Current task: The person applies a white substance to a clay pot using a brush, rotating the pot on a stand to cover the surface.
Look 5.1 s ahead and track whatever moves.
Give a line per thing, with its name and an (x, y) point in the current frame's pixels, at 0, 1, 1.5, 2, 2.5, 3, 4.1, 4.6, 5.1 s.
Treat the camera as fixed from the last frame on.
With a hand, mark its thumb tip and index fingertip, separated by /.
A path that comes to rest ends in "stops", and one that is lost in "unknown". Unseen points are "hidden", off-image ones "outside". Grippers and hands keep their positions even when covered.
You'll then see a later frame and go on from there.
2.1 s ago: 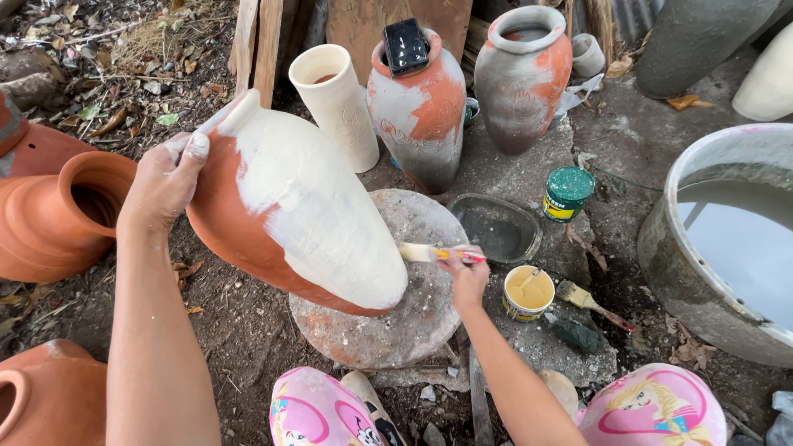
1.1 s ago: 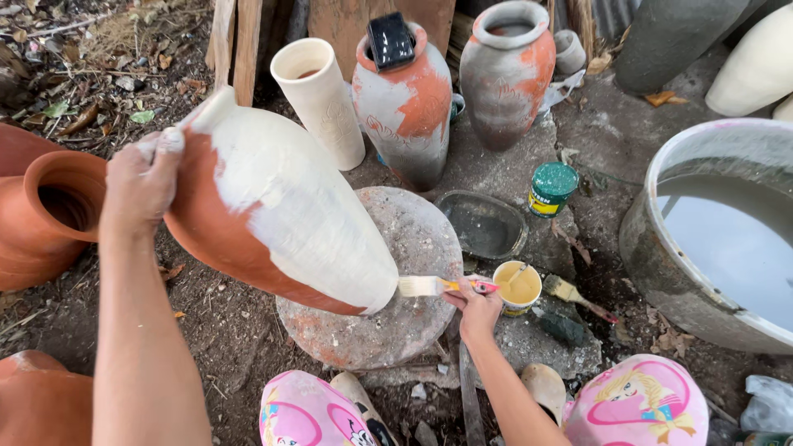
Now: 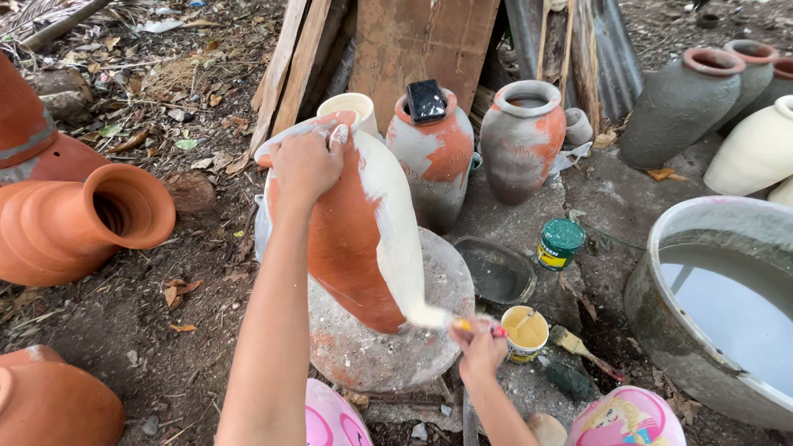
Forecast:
carved clay pot with white coating: (351, 223) (356, 230) (355, 237) (365, 222) (361, 215) (354, 223) (367, 216) (368, 214) (351, 223)
paintbrush with yellow and red handle: (455, 322) (321, 251) (344, 221) (332, 247) (353, 294) (384, 295) (407, 299) (403, 273) (406, 240)
left hand: (341, 132)/(329, 144) (331, 128)/(343, 134) (309, 109)/(348, 135) (328, 120)/(342, 147) (333, 111)/(336, 118) (313, 121)/(333, 125) (339, 107)/(325, 114) (339, 111)/(344, 117) (304, 115)/(306, 121)
right hand: (473, 302)/(478, 302) (342, 270)/(333, 276) (370, 230)/(375, 222) (359, 272)/(345, 267) (354, 314)/(354, 312) (392, 326)/(394, 310) (420, 324)/(411, 327) (418, 304)/(413, 301) (430, 259)/(419, 262)

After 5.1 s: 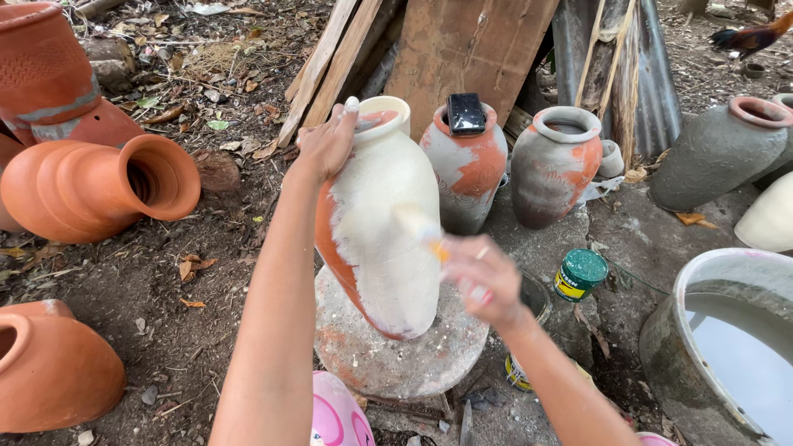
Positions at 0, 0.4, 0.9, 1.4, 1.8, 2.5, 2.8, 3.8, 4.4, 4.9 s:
carved clay pot with white coating: (378, 223) (371, 227) (382, 226) (464, 222) (436, 215) (390, 221) (390, 223) (379, 229) (387, 229) (390, 228)
paintbrush with yellow and red handle: (436, 248) (428, 276) (498, 319) (562, 346) (557, 351) (584, 358) (590, 359) (488, 313) (479, 319) (469, 344)
left hand: (349, 110)/(346, 116) (328, 111)/(341, 144) (353, 140)/(362, 135) (451, 255)/(459, 225) (445, 148)/(429, 151) (379, 129)/(360, 142) (369, 139)/(353, 147) (371, 130)/(355, 146) (392, 132)/(379, 148) (380, 129)/(379, 125)
right hand: (458, 270)/(448, 272) (449, 280)/(443, 287) (506, 328)/(513, 325) (559, 346)/(566, 343) (550, 356)/(557, 356) (592, 344)/(601, 353) (597, 344)/(606, 353) (501, 302)/(508, 301) (494, 313)/(500, 311) (480, 332)/(485, 329)

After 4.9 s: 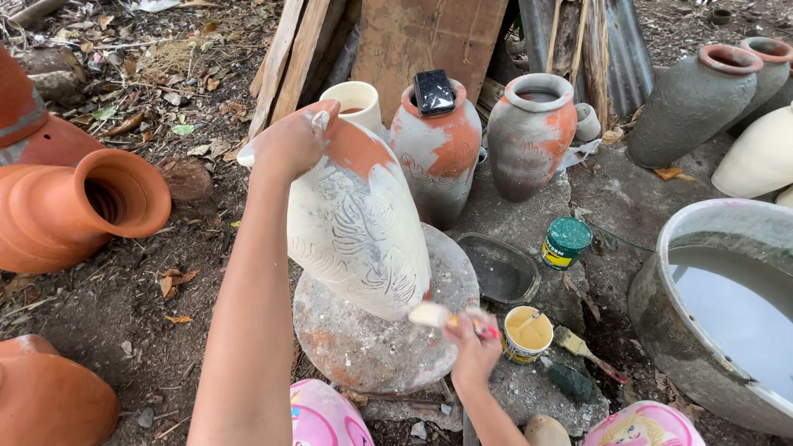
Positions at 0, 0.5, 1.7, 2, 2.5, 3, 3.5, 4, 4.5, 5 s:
paintbrush with yellow and red handle: (451, 321) (456, 307) (375, 305) (414, 259) (393, 284) (400, 294) (393, 261) (397, 255) (416, 231) (420, 273)
left hand: (332, 109)/(333, 105) (335, 108)/(328, 122) (344, 107)/(333, 121) (332, 115)/(334, 118) (347, 112)/(336, 129) (351, 114)/(338, 128) (355, 114)/(342, 129) (358, 113)/(350, 131) (343, 114)/(334, 127) (340, 114)/(329, 131)
right hand: (461, 308)/(466, 304) (470, 299)/(475, 297) (388, 327)/(385, 332) (424, 275)/(419, 273) (400, 303)/(402, 300) (412, 313)/(403, 313) (405, 278)/(403, 277) (411, 278)/(407, 273) (422, 236)/(430, 229) (425, 271)/(433, 264)

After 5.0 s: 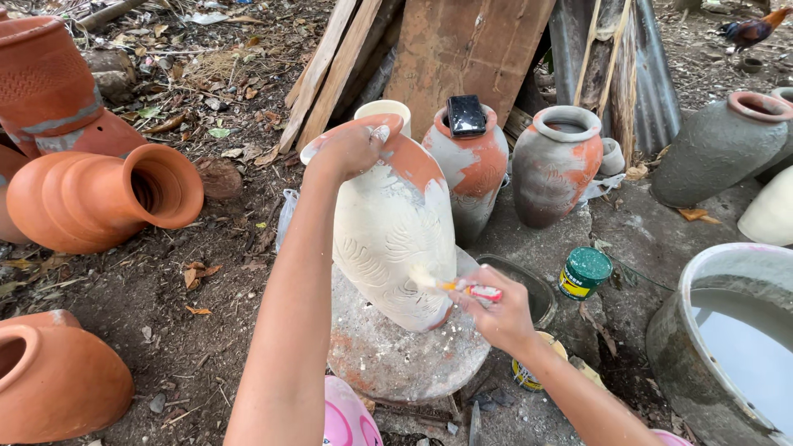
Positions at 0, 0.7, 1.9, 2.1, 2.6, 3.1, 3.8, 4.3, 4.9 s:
carved clay pot with white coating: (389, 223) (410, 233) (389, 241) (384, 230) (386, 229) (385, 235) (392, 231) (402, 233) (411, 225)
paintbrush with yellow and red handle: (449, 286) (461, 174) (461, 163) (379, 277) (386, 297) (440, 252) (398, 333) (413, 357) (425, 339)
left hand: (382, 133)/(370, 148) (421, 136)/(426, 138) (361, 118)/(391, 142) (357, 123)/(375, 156) (354, 128)/(376, 159) (357, 125)/(374, 148) (369, 121)/(402, 136) (390, 112)/(392, 135) (414, 115)/(403, 128)
right hand: (453, 285)/(462, 279) (476, 173)/(489, 171) (465, 168)/(468, 165) (402, 294)/(404, 283) (391, 327)/(393, 313) (443, 270)/(440, 277) (421, 349)/(416, 341) (412, 368)/(413, 367) (422, 343)/(422, 341)

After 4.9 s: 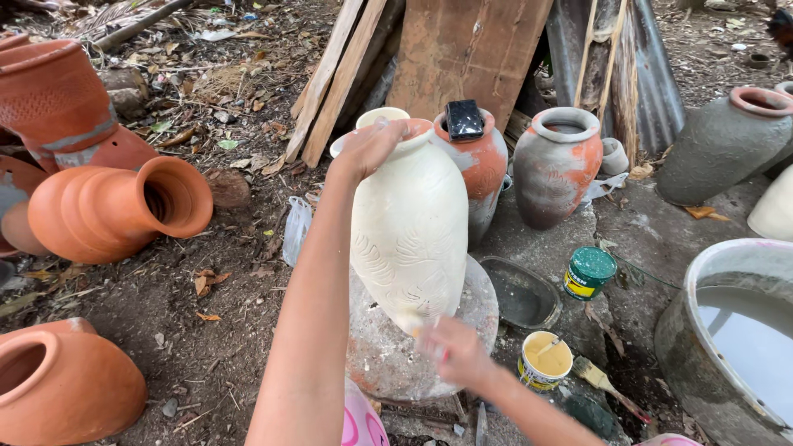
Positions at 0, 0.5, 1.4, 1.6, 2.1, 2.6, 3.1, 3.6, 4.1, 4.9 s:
paintbrush with yellow and red handle: (421, 334) (426, 354) (458, 320) (452, 319) (463, 302) (576, 304) (561, 356) (596, 359) (618, 368) (502, 269)
left hand: (405, 120)/(398, 133) (403, 139)/(395, 138) (409, 130)/(395, 125) (410, 131)/(397, 124) (410, 132)/(397, 127) (391, 142)/(382, 135) (374, 143)/(374, 135) (385, 144)/(384, 132) (391, 137)/(381, 132) (393, 138)/(383, 131)
right hand: (418, 338)/(418, 336) (428, 379)/(423, 370) (460, 333)/(462, 326) (468, 333)/(468, 325) (471, 324)/(472, 318) (573, 297)/(585, 305) (556, 363)/(557, 363) (605, 349)/(613, 359) (652, 379)/(636, 372) (523, 281)/(526, 284)

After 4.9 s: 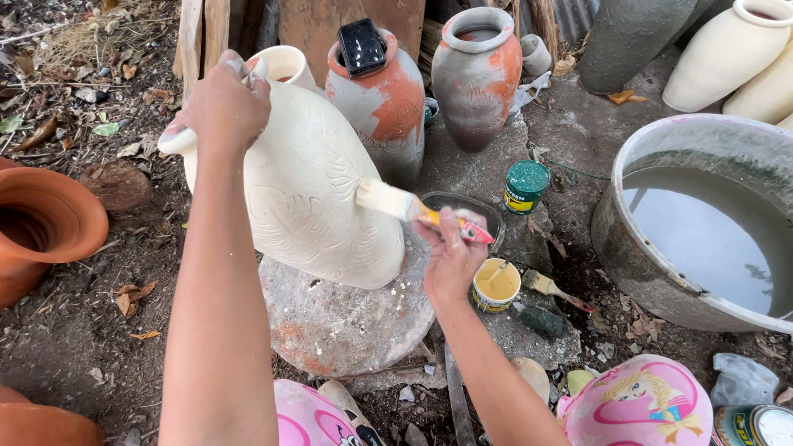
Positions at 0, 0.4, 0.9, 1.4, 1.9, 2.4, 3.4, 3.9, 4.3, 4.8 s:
carved clay pot with white coating: (304, 183) (307, 183) (307, 184) (305, 186) (288, 195) (290, 200) (280, 204) (285, 200) (276, 205) (294, 199)
paintbrush with yellow and red handle: (424, 213) (444, 264) (428, 291) (418, 216) (418, 225) (411, 231) (382, 306) (318, 319) (377, 206) (393, 140)
left hand: (260, 86)/(246, 78) (253, 87)/(241, 79) (240, 89)/(228, 80) (236, 101)/(228, 97) (206, 110)/(209, 107) (211, 100)/(209, 105) (191, 104)/(185, 124) (216, 91)/(205, 108) (190, 121)/(208, 101) (236, 116)/(244, 119)
right hand: (447, 221)/(452, 223) (454, 268)/(459, 267) (432, 302)/(436, 299) (434, 216)/(443, 217) (434, 226)/(442, 222) (424, 229)/(433, 228) (390, 324)/(374, 325) (322, 358)/(319, 345) (405, 215)/(402, 207) (400, 154)/(410, 144)

